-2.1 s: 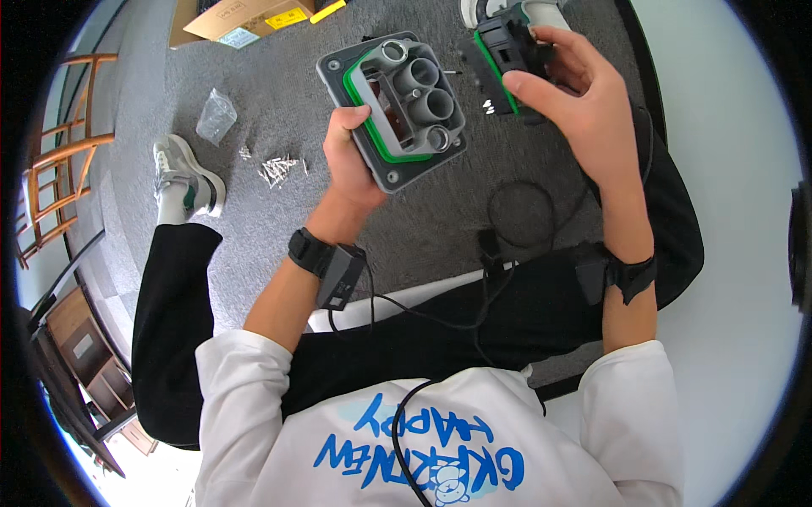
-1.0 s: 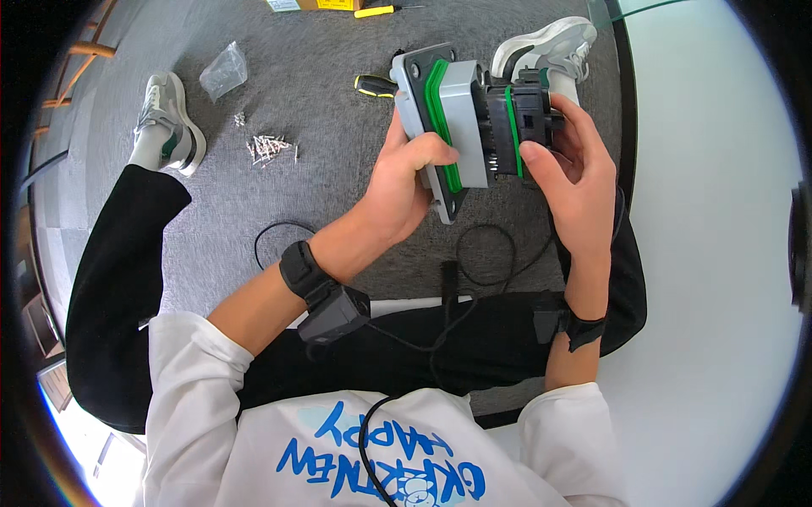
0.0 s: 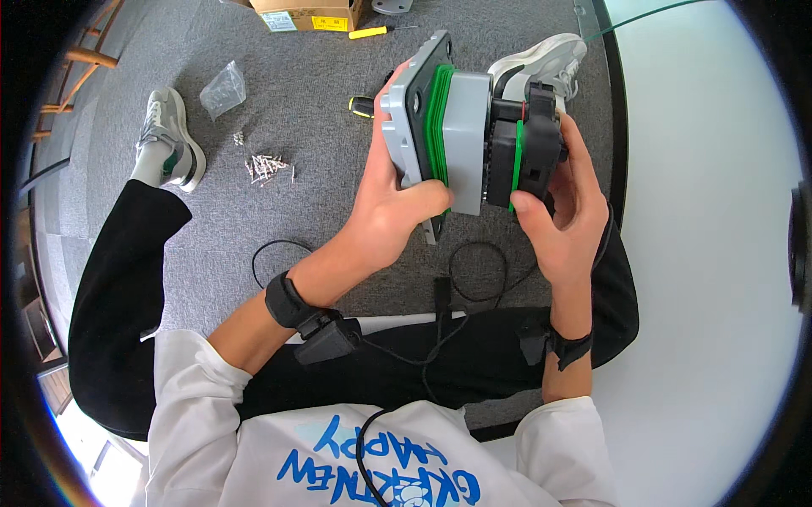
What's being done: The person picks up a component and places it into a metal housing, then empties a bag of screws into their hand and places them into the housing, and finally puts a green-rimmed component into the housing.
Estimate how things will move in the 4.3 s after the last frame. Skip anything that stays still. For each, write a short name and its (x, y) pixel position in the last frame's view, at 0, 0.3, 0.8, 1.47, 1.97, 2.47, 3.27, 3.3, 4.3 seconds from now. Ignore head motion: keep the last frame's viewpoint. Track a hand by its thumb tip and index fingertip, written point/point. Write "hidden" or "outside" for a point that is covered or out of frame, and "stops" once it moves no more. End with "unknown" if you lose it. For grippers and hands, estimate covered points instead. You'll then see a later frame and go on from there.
grey metal housing with green seal: (438, 133) (423, 123) (424, 139) (429, 145) (438, 148) (418, 142) (449, 159) (451, 160) (467, 162)
black connector insert with green rim: (523, 147) (517, 145) (507, 150) (504, 154) (511, 153) (620, 162) (603, 173) stops
left hand: (439, 195)/(416, 89) (425, 182)/(434, 99) (423, 180)/(439, 112) (428, 179)/(436, 115) (436, 176)/(445, 113) (401, 168)/(421, 119) (409, 180)/(457, 133) (411, 182)/(458, 132) (459, 193)/(467, 130)
right hand: (505, 191)/(557, 112) (493, 193)/(560, 114) (485, 186)/(546, 121) (489, 181)/(540, 123) (499, 174)/(542, 119) (622, 171)/(648, 133) (655, 193)/(622, 150) stops

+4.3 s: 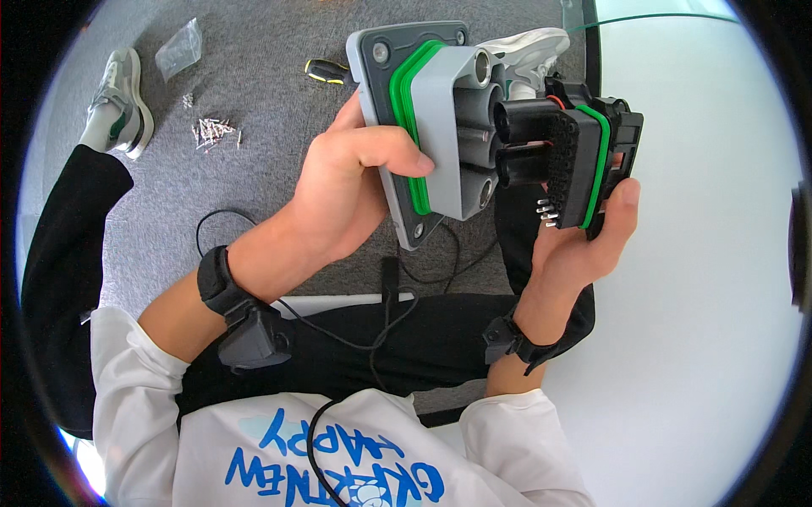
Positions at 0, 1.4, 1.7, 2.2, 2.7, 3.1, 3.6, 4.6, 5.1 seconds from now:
grey metal housing with green seal: (428, 129) (423, 116) (407, 109) (397, 100) (398, 104) (399, 108) (395, 109) (404, 125) (363, 156)
black connector insert with green rim: (577, 157) (607, 171) (545, 173) (537, 171) (528, 178) (522, 170) (523, 178) (525, 183) (515, 182)
left hand: (416, 163)/(432, 95) (415, 168)/(436, 91) (381, 155)/(413, 90) (360, 142)/(402, 89) (364, 146)/(410, 86) (372, 146)/(409, 95) (367, 135)/(401, 88) (386, 146)/(401, 83) (354, 197)/(391, 138)
right hand: (635, 184)/(597, 135) (660, 222)/(621, 150) (512, 254)/(621, 129) (475, 230)/(645, 144) (462, 244)/(617, 139) (465, 232)/(593, 129) (518, 202)/(579, 120) (565, 191)/(565, 125) (571, 199)/(556, 122)

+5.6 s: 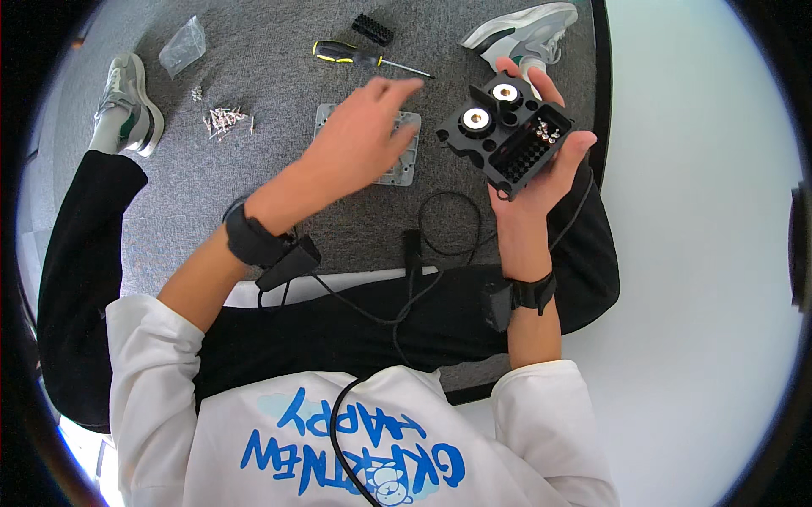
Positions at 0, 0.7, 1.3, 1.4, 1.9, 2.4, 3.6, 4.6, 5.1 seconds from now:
grey metal housing with green seal: (391, 157) (391, 157) (391, 157) (391, 157) (391, 157) (391, 157) (348, 153) (366, 146) (361, 123)
black connector insert with green rim: (507, 133) (415, 158) (450, 160) (428, 154) (371, 136) (363, 143) (359, 144) (366, 140) (360, 119)
left hand: (410, 136)/(418, 83) (404, 106)/(424, 127) (286, 86)/(274, 85) (242, 85)/(230, 83) (212, 110)/(204, 111) (217, 100)/(212, 98) (338, 137)/(329, 111) (348, 141)/(336, 97) (341, 120)/(331, 76)
right hand: (602, 141)/(525, 67) (393, 168)/(419, 112) (416, 142)/(455, 97) (423, 132)/(457, 88) (379, 159)/(399, 100) (384, 176)/(397, 114) (383, 171)/(384, 116) (395, 150)/(408, 96) (385, 112)/(398, 81)

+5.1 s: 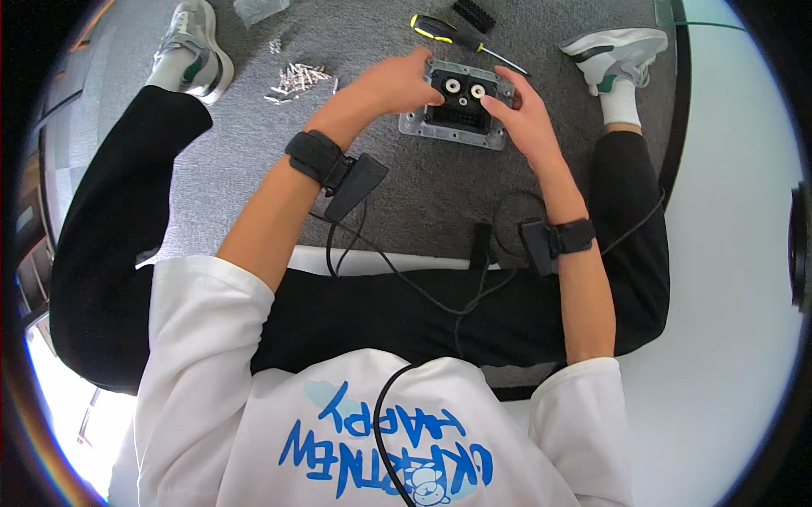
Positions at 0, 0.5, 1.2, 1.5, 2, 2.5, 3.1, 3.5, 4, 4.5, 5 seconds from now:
left hand: (436, 99)/(429, 54) (342, 98)/(321, 93) (367, 64)/(358, 63) (438, 84)/(442, 80) (428, 118)/(451, 116) (424, 108)/(436, 110) (366, 31)/(366, 28) (309, 62)/(307, 53) (287, 80)/(276, 68) (298, 74)/(288, 63) (315, 79)/(314, 58)

